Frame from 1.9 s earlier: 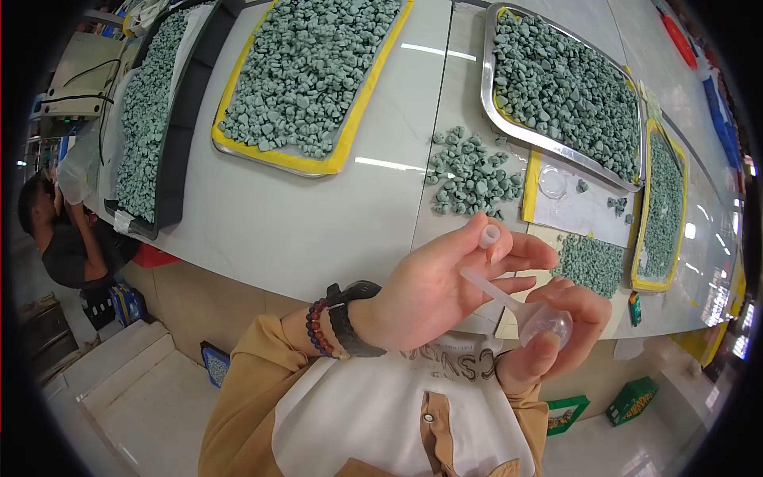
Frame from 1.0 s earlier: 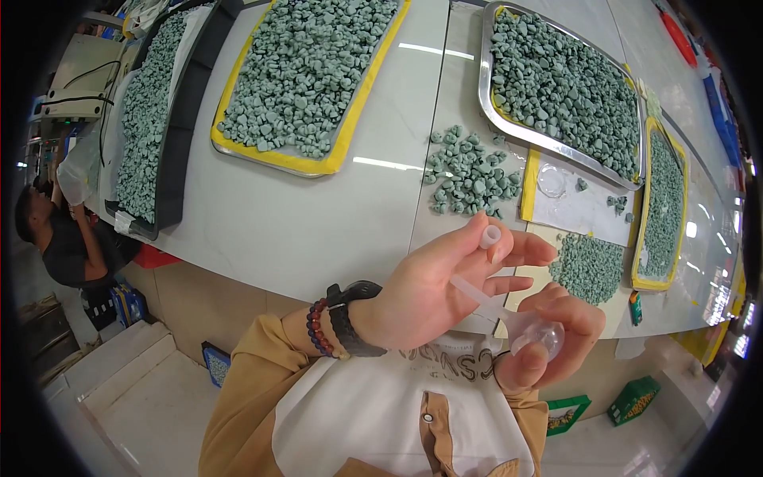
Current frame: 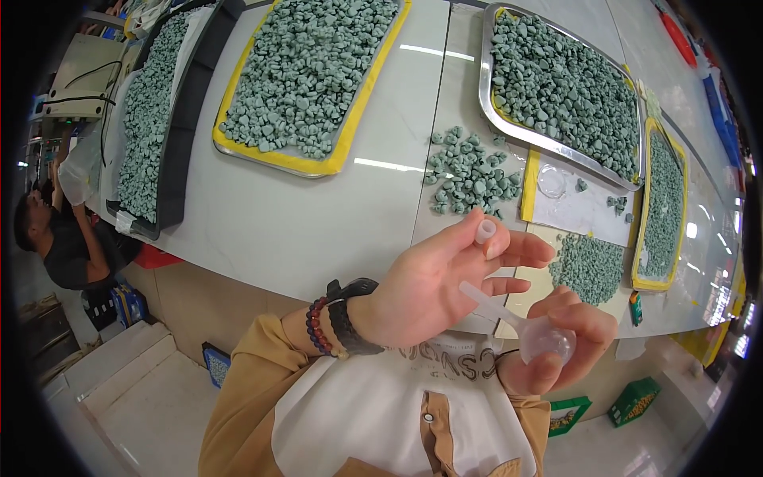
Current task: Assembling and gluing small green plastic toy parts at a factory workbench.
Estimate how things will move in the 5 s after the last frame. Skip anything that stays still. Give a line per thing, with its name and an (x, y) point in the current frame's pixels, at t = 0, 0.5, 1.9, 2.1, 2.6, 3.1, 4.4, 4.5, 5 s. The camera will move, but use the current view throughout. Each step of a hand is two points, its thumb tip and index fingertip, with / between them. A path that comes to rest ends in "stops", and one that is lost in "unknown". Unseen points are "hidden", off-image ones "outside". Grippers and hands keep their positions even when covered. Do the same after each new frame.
clear plastic squeeze bottle with long nozzle: (544, 339) (537, 344) (533, 309) (530, 310) (528, 308) (516, 304) (488, 313) (467, 321) (355, 308)
small translucent white bottle cap: (485, 230) (488, 233) (490, 268) (498, 274) (488, 263) (486, 285) (473, 297) (453, 304) hidden
left hand: (475, 204)/(482, 261) (476, 204)/(484, 261) (462, 225)/(477, 283) (471, 239)/(483, 278) (475, 270)/(481, 259) (476, 272)/(480, 272) (340, 234)/(412, 239) (305, 249)/(357, 249) (182, 245)/(184, 237)
right hand: (515, 366)/(559, 313) (494, 361)/(545, 308) (517, 314)/(531, 282) (511, 312)/(524, 279) (508, 308)/(520, 278) (483, 289)/(508, 273) (461, 314)/(473, 295) (445, 324)/(451, 304) (296, 293)/(289, 280)

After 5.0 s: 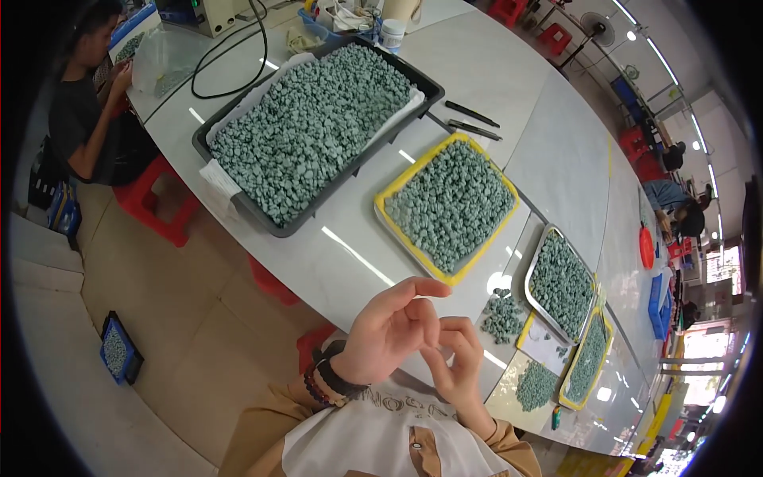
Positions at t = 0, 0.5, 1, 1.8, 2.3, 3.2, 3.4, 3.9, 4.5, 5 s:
clear plastic squeeze bottle with long nozzle: (472, 360) (424, 333) (343, 10) hidden hidden hidden hidden hidden hidden hidden
left hand: (402, 283)/(443, 287) (367, 229)/(386, 236) (322, 223)/(337, 226) (315, 228)/(346, 218) (435, 259)/(482, 266) (447, 293)/(496, 299) (481, 342)/(507, 329) (489, 319)/(518, 298) (366, 288)/(430, 261) (468, 318)/(518, 322)
right hand: (423, 345)/(431, 335) (414, 322)/(408, 331) outside/(342, 2) (346, 53)/(349, 19) (387, 357)/(462, 267) unknown

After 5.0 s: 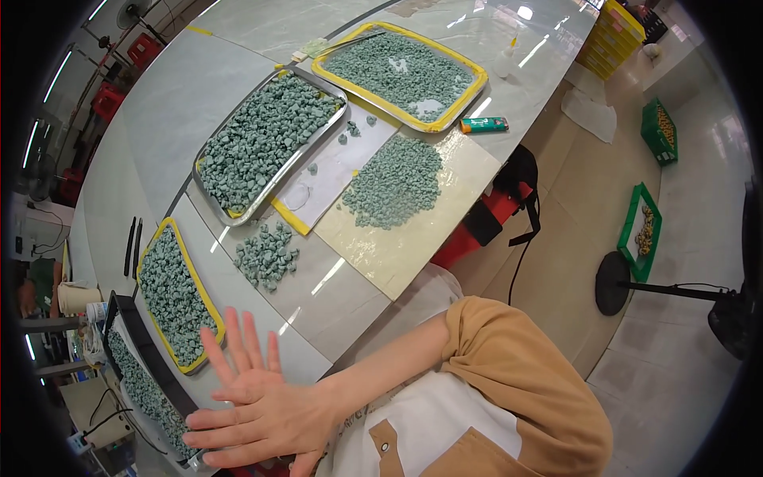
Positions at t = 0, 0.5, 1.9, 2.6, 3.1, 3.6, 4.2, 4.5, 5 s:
left hand: (186, 406)/(202, 326) (190, 355)/(182, 291) (172, 454)/(133, 376) outside/(110, 385) (396, 422)/(363, 304) (246, 367)/(196, 363) (223, 333)/(247, 272) (300, 393)/(290, 290) (346, 414)/(266, 372)
right hand: outside/(210, 458) (250, 342)/(179, 279) (301, 456)/(180, 363) outside/(177, 415) (357, 168)/(252, 156) (281, 376)/(208, 350) (300, 469)/(199, 425) (292, 319)/(207, 201) (249, 341)/(210, 340)

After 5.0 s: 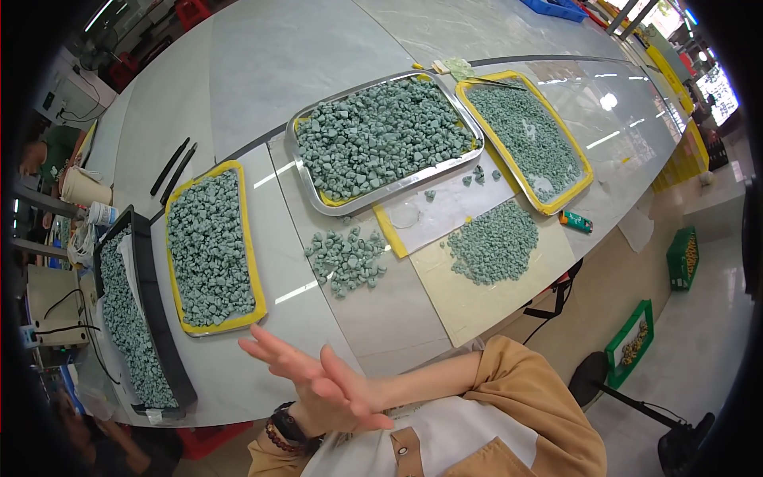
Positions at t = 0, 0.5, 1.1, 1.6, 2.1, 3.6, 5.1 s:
left hand: (396, 443)/(363, 407) (321, 459)/(212, 361) (424, 455)/(408, 320) (361, 423)/(339, 315) outside/(122, 367) (466, 432)/(459, 361) (393, 441)/(346, 338)
right hand: (328, 359)/(258, 330) outside/(270, 433) (507, 393)/(464, 235) (412, 466)/(323, 381) outside/(278, 447) (500, 257)/(402, 202) (410, 386)/(336, 273)

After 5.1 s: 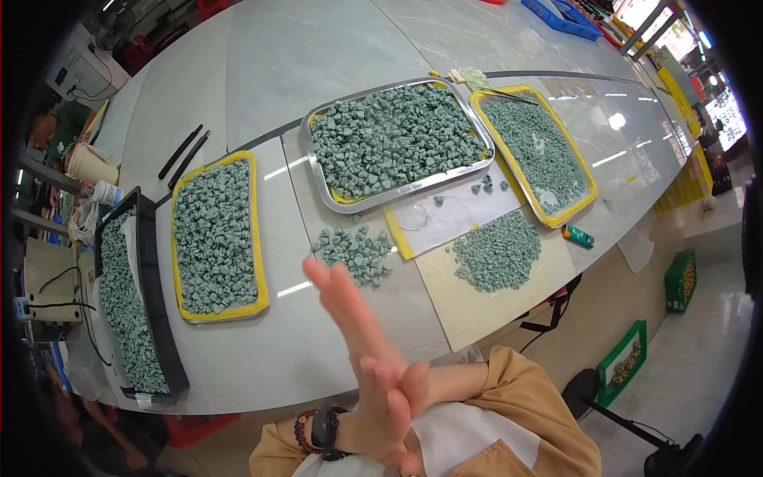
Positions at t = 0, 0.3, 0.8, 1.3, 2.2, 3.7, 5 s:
left hand: (392, 439)/(352, 333) (321, 446)/(197, 371) (330, 415)/(362, 309) (430, 464)/(434, 402) (391, 425)/(328, 339) (415, 461)/(398, 384) (407, 418)/(407, 329)
right hand: (417, 383)/(349, 266) (377, 458)/(257, 383) outside/(305, 466) (438, 341)/(323, 268) (391, 434)/(334, 342) (414, 399)/(332, 318) (475, 328)/(411, 242)

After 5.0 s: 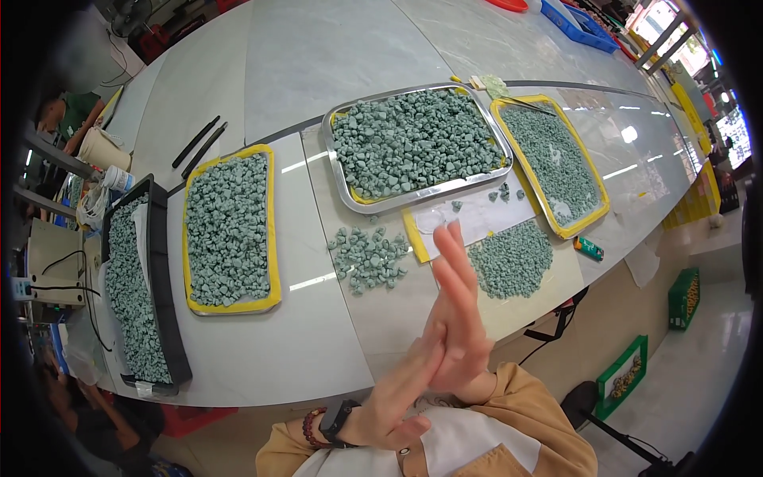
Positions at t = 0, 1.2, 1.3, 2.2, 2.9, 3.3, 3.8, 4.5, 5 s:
left hand: (419, 419)/(424, 331) (405, 423)/(409, 390) (411, 433)/(416, 388) (340, 392)/(351, 394) (419, 421)/(423, 345) (275, 395)/(266, 332) (193, 388)/(288, 455) (104, 399)/(135, 399) (85, 201)/(83, 205)
right hand: (493, 332)/(435, 246) (434, 262)/(451, 349) (437, 262)/(451, 348) (435, 285)/(411, 346) (479, 246)/(475, 309) (430, 354)/(391, 436) (396, 421)/(347, 411) (484, 368)/(467, 349) (476, 249)/(472, 228)

